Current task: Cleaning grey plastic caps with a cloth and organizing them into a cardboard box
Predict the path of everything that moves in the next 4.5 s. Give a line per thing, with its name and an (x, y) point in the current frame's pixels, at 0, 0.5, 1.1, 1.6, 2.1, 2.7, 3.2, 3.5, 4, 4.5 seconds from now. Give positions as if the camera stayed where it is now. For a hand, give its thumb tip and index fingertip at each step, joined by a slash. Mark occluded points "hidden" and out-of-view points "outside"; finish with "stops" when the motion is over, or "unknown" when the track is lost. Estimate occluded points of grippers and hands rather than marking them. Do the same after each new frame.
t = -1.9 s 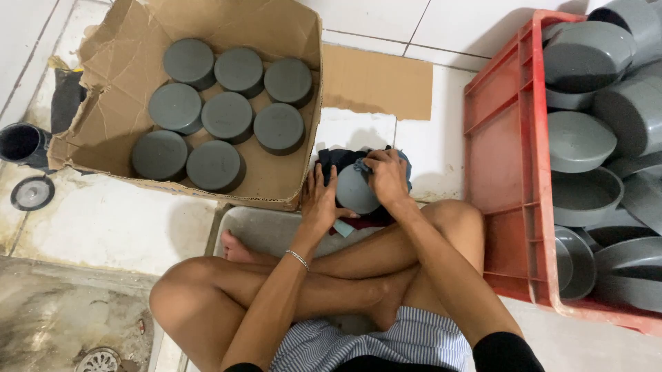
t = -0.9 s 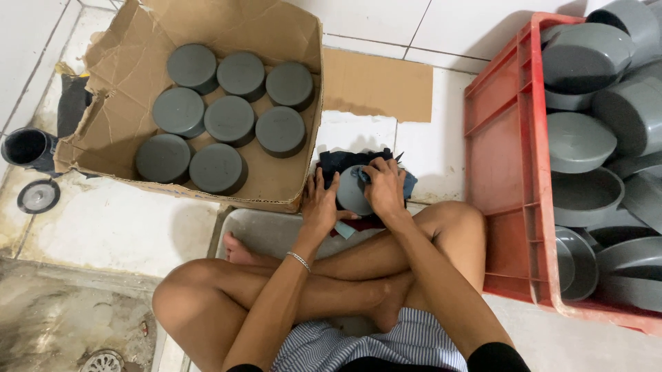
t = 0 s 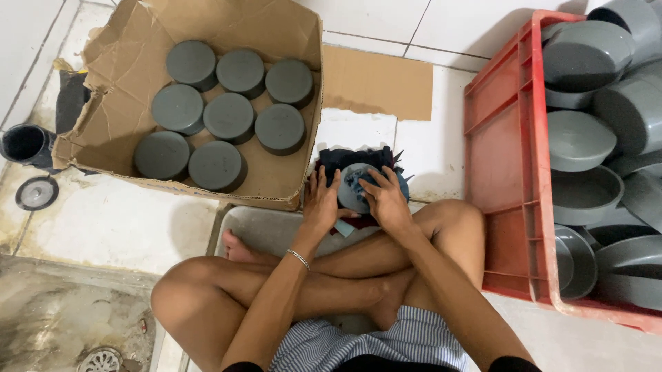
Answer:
blue cloth: (379, 184) (376, 189) (382, 170) (378, 198) (374, 183) (386, 181) (383, 186) (387, 188) (387, 184) (395, 184)
left hand: (357, 216)/(337, 171) (346, 212)/(334, 176) (361, 217)/(335, 172) (357, 219)/(335, 174) (352, 214)/(334, 174) (358, 218)/(334, 174) (346, 213)/(334, 176) (358, 218)/(334, 174) (353, 214)/(334, 173) (360, 218)/(352, 177)
right hand: (366, 192)/(358, 181) (352, 200)/(344, 189) (361, 177)/(356, 166) (374, 208)/(367, 197) (349, 198)/(351, 187) (361, 180)/(364, 175) (347, 205)/(353, 207) (365, 192)/(369, 185) (354, 203)/(354, 198) (382, 185)/(384, 179)

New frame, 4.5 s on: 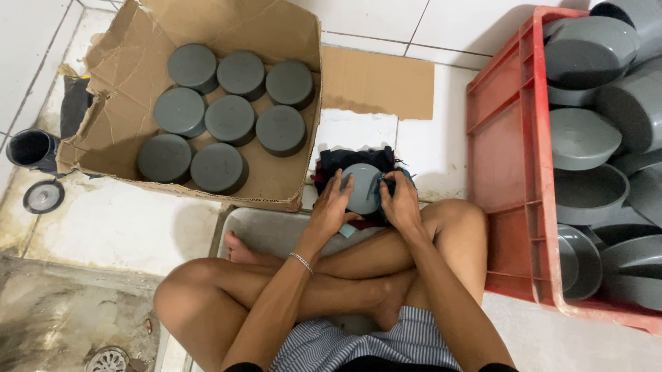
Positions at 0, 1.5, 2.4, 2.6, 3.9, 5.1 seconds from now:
blue cloth: (396, 184) (368, 196) (375, 193) (373, 195) (403, 176) (372, 178)
left hand: (361, 218)/(352, 176) (359, 196)/(348, 166) (362, 193)/(348, 164) (362, 194)/(348, 165) (360, 196)/(349, 170) (350, 198)/(349, 169)
right hand: (383, 184)/(385, 179) (358, 181)/(356, 180) (382, 202)/(375, 192) (385, 197)/(375, 193) (403, 190)/(408, 166) (354, 198)/(344, 187)

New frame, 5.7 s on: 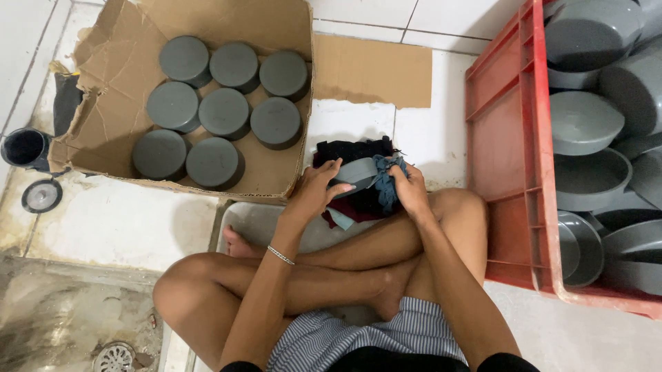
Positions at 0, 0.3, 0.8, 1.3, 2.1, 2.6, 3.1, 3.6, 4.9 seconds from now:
grey plastic cap: (357, 174) (356, 172) (370, 168) (366, 170) (368, 169) (355, 172) (365, 167) (357, 166) (367, 168)
blue cloth: (388, 178) (387, 178) (401, 174) (392, 163) (395, 173) (375, 160) (386, 181) (369, 161) (382, 183)
left hand: (350, 186)/(341, 158) (348, 185)/(338, 158) (358, 182)/(357, 153) (360, 184)/(358, 155) (354, 183)/(353, 158) (346, 185)/(350, 160) (349, 183)/(346, 158) (343, 184)/(345, 159) (351, 176)/(350, 153)
right hand: (388, 168)/(382, 171) (383, 166)/(380, 167) (404, 171)/(397, 160) (381, 180)/(375, 166) (396, 174)/(391, 160) (361, 188)/(354, 173) (395, 168)/(387, 169) (354, 192)/(347, 176) (397, 174)/(392, 155)

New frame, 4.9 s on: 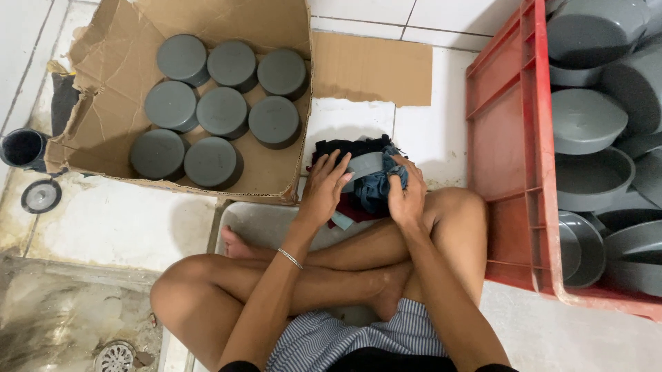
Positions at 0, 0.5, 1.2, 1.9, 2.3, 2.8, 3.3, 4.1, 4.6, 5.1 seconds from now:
grey plastic cap: (365, 167) (359, 168) (358, 170) (358, 167) (357, 166) (359, 168) (352, 173) (357, 166) (363, 168) (353, 170)
blue cloth: (381, 183) (377, 165) (378, 176) (372, 187) (379, 182) (375, 188) (369, 164) (375, 186) (374, 189) (369, 164)
left hand: (349, 176)/(348, 153) (350, 179)/(352, 157) (341, 179)/(342, 157) (336, 175)/(337, 157) (346, 175)/(332, 162) (343, 181)/(340, 157) (344, 185)/(343, 162) (349, 181)/(334, 158) (347, 180)/(346, 158) (347, 182)/(345, 159)
right hand: (396, 174)/(390, 155) (369, 192)/(358, 174) (379, 182)/(375, 161) (389, 168)/(384, 172) (396, 176)/(390, 157) (391, 173)/(388, 166) (360, 191)/(349, 172) (396, 176)/(391, 163) (393, 174)/(388, 179) (367, 191)/(354, 171)

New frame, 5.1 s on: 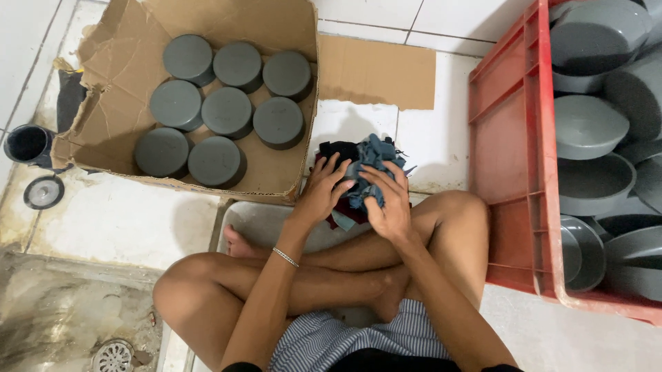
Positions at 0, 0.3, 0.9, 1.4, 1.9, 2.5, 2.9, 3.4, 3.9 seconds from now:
blue cloth: (374, 166) (377, 169) (376, 178) (375, 172) (377, 190) (377, 171) (375, 188) stops
right hand: (372, 193)/(359, 173) (377, 186)/(365, 169) (380, 187)/(369, 167) (379, 186)/(368, 167) (394, 168)/(388, 175) (370, 198)/(358, 177) (386, 181)/(381, 163) (388, 183)/(384, 162) (387, 183)/(378, 163)

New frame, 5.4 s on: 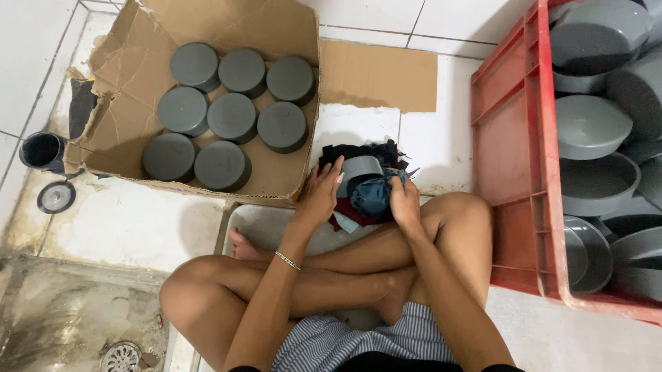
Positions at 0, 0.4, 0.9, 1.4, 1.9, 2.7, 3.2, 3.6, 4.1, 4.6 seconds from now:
grey plastic cap: (361, 170) (358, 171) (362, 171) (364, 168) (357, 171) (357, 172) (361, 171) (356, 177) (355, 186) (353, 189)
blue cloth: (374, 193) (379, 181) (374, 192) (377, 190) (379, 176) (377, 183) (378, 192) (384, 193) (393, 197) (378, 184)
left hand: (337, 180)/(343, 157) (341, 182)/(345, 158) (341, 178)/(345, 158) (348, 180)/(345, 157) (349, 185)/(342, 162) (347, 183)/(341, 162) (353, 177)/(342, 155) (357, 202)/(339, 180) (357, 217)/(336, 159) (360, 227)/(333, 169)
right hand: (391, 178)/(387, 183) (383, 184)/(373, 165) (390, 183)/(381, 167) (395, 181)/(393, 163) (373, 191)/(365, 168) (384, 186)/(374, 166) (396, 176)/(387, 162) (390, 183)/(385, 168) (400, 189)/(396, 175) (372, 170)/(381, 151)

